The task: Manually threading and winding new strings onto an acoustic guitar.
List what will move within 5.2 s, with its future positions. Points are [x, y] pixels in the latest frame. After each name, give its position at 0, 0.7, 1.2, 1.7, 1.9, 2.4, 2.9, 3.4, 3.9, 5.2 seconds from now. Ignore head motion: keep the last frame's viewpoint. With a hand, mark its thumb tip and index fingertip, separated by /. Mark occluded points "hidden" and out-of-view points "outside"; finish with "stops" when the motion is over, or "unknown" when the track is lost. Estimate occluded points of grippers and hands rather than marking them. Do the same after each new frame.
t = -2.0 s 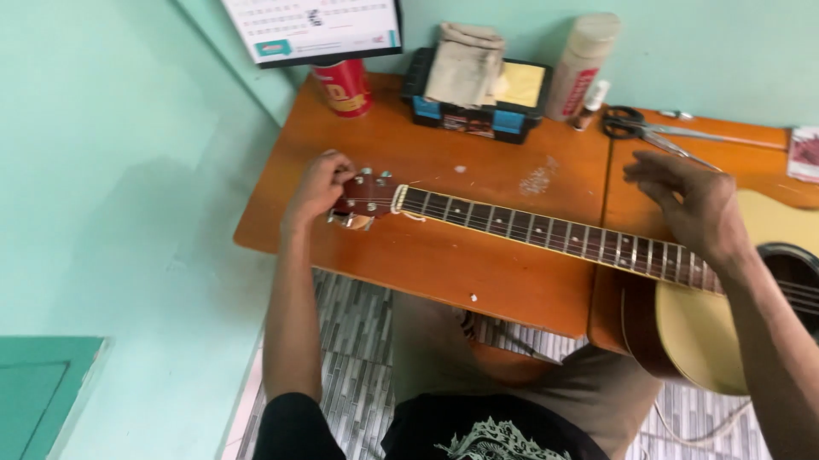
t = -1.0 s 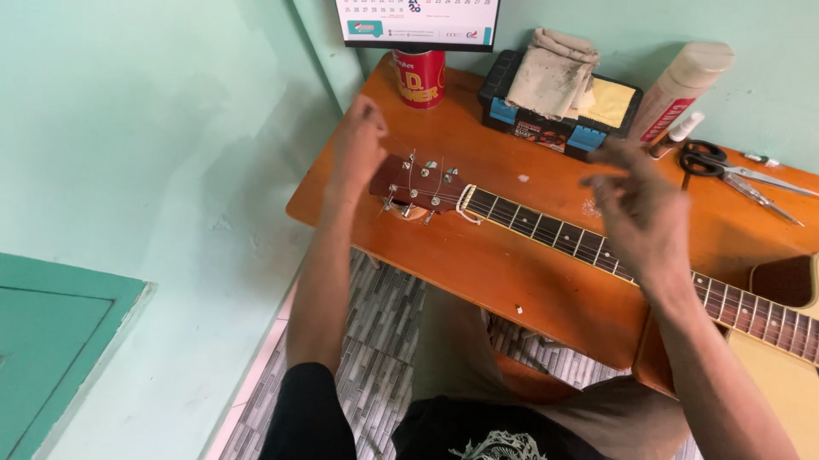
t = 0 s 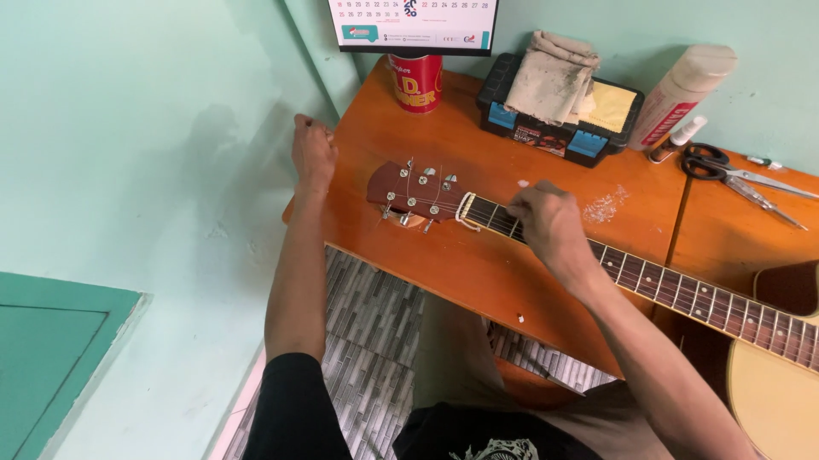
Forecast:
thin steel guitar string: [493, 202] [579, 241] [582, 240] [685, 282] [669, 278] [671, 276] [711, 290] [687, 284] [607, 252] [471, 198]
left hand: [328, 148]/[324, 136] [472, 209]/[482, 203] [470, 215]/[479, 201] [570, 245]/[591, 232] [567, 248]/[589, 242] [586, 228]/[591, 238] [571, 221]/[577, 229] [575, 230]/[573, 236] [568, 245]/[578, 235] [420, 166]/[414, 146]
right hand: [510, 209]/[511, 210] [496, 203]/[493, 201] [586, 241]/[586, 235] [613, 253]/[601, 252] [609, 250]/[596, 247] [613, 253]/[613, 258] outside outside [619, 253]/[619, 249] [466, 207]/[468, 202]

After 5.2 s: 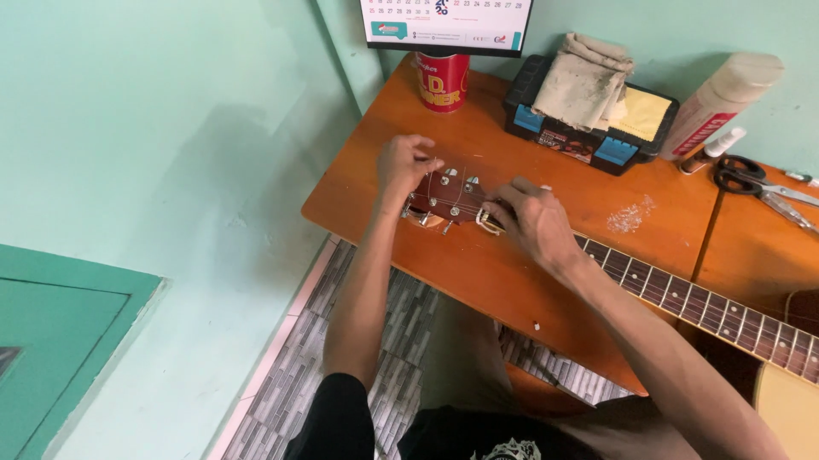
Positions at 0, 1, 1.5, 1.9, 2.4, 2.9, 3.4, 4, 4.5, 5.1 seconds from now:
thin steel guitar string: [493, 199] [531, 219] [517, 213] [487, 200] [473, 191] [481, 183] [484, 181] [487, 179] [495, 172] [498, 172]
left hand: [442, 164]/[436, 144] [449, 172]/[447, 153] [453, 172]/[444, 147] [451, 175]/[444, 152] [449, 173]/[442, 157] [450, 189]/[446, 166] [450, 185]/[447, 167] [451, 185]/[450, 165] [450, 183]/[450, 163] [454, 181]/[453, 170]
right hand: [487, 208]/[489, 203] [542, 232]/[536, 228] [524, 229]/[519, 219] [486, 206]/[484, 203] [471, 203]/[472, 194] [482, 188]/[484, 187] [485, 184]/[485, 185] [488, 180]/[488, 180] [499, 170]/[497, 174] [501, 171]/[501, 175]

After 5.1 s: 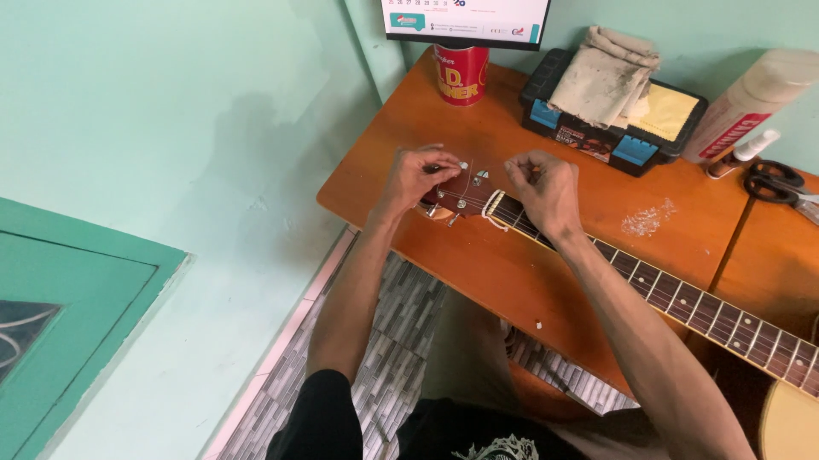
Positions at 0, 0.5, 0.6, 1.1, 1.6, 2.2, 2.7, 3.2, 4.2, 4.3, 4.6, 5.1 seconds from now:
thin steel guitar string: [507, 166] [509, 191] [510, 192] [510, 194] [513, 194] [515, 201] [539, 217] [539, 212] [567, 221] [573, 227] [577, 239] [520, 130]
left hand: [463, 174]/[463, 163] [459, 172]/[460, 161] [460, 172]/[460, 160] [433, 184]/[433, 171] [458, 177]/[460, 168] [459, 172]/[454, 159] [463, 178]/[447, 151] [465, 176]/[444, 146] [470, 176]/[442, 149] [494, 193]/[446, 152] [514, 202]/[451, 153] [515, 201]/[449, 149]
right hand: [510, 165]/[510, 170] [513, 194]/[515, 195] [515, 198]/[516, 197] [514, 198]/[515, 199] [519, 200]/[521, 202] [521, 209]/[521, 204] [545, 232]/[542, 220] [474, 162]/[461, 148] [573, 226]/[570, 224] [581, 237]/[577, 230] [606, 264]/[603, 256] [534, 59]/[531, 55]

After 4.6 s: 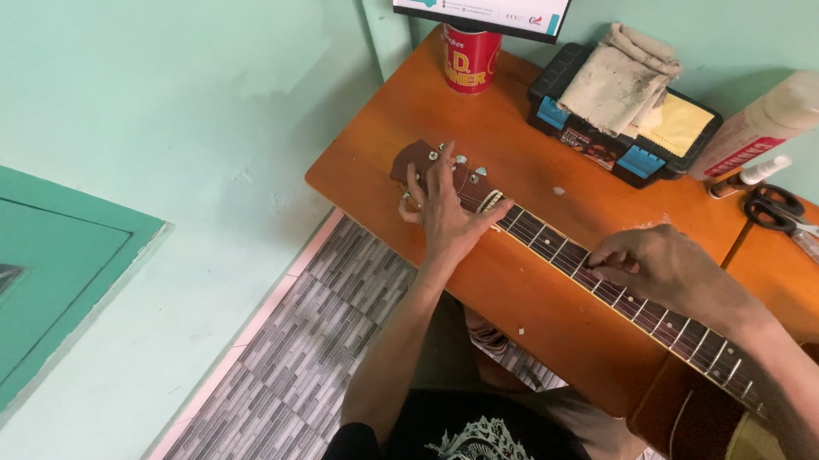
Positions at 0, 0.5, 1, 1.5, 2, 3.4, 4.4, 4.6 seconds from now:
thin steel guitar string: [569, 248] [524, 128] [473, 172] [468, 181] stops
left hand: [510, 203]/[450, 144] [511, 202]/[447, 139] [495, 201]/[436, 140] [454, 213]/[416, 140] [454, 217]/[419, 142] [452, 220]/[425, 143] [455, 215]/[434, 143] [454, 214]/[436, 144]
right hand: [595, 276]/[593, 267] [549, 53]/[546, 47] [483, 160]/[469, 150] [466, 164]/[455, 154] [460, 160]/[455, 152] [448, 154]/[462, 167] [462, 164]/[456, 150] [462, 149]/[466, 155]

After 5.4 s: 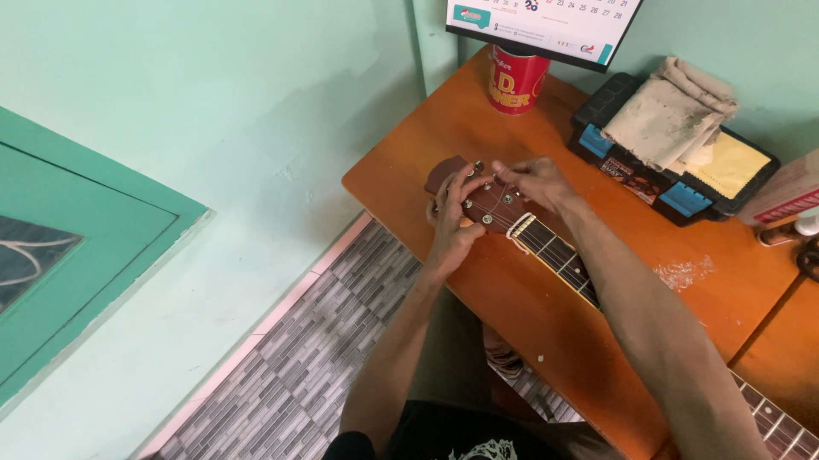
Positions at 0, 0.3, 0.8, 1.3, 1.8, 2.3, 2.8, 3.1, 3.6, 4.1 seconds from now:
right hand: [491, 164]/[501, 178] [490, 175]/[497, 179] [489, 169]/[499, 180] [497, 182]/[494, 171] [490, 175]/[496, 174] [494, 167]/[500, 175] [494, 182]/[491, 169] [495, 169]/[500, 175] [493, 181]/[492, 170] [493, 168]/[499, 176]

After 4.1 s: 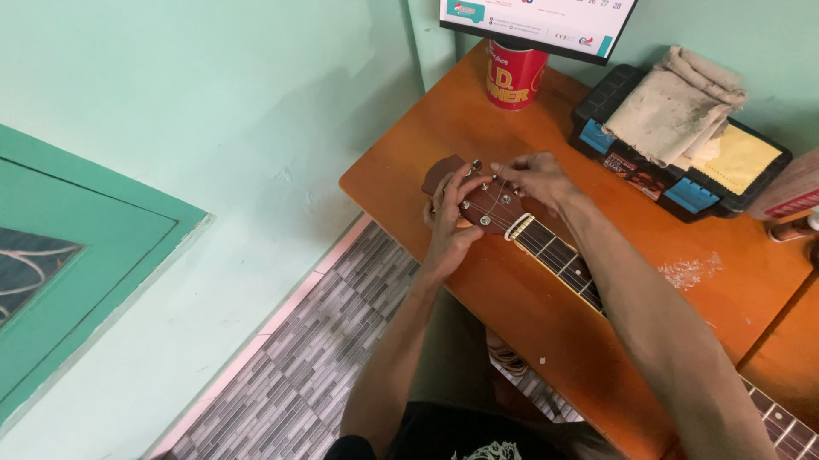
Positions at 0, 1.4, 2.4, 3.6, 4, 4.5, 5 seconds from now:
left hand: [482, 235]/[471, 163] [545, 232]/[468, 163] [545, 234]/[468, 163] [541, 236]/[471, 162] [541, 235]/[472, 162] [540, 234]/[484, 182] [542, 235]/[475, 169]

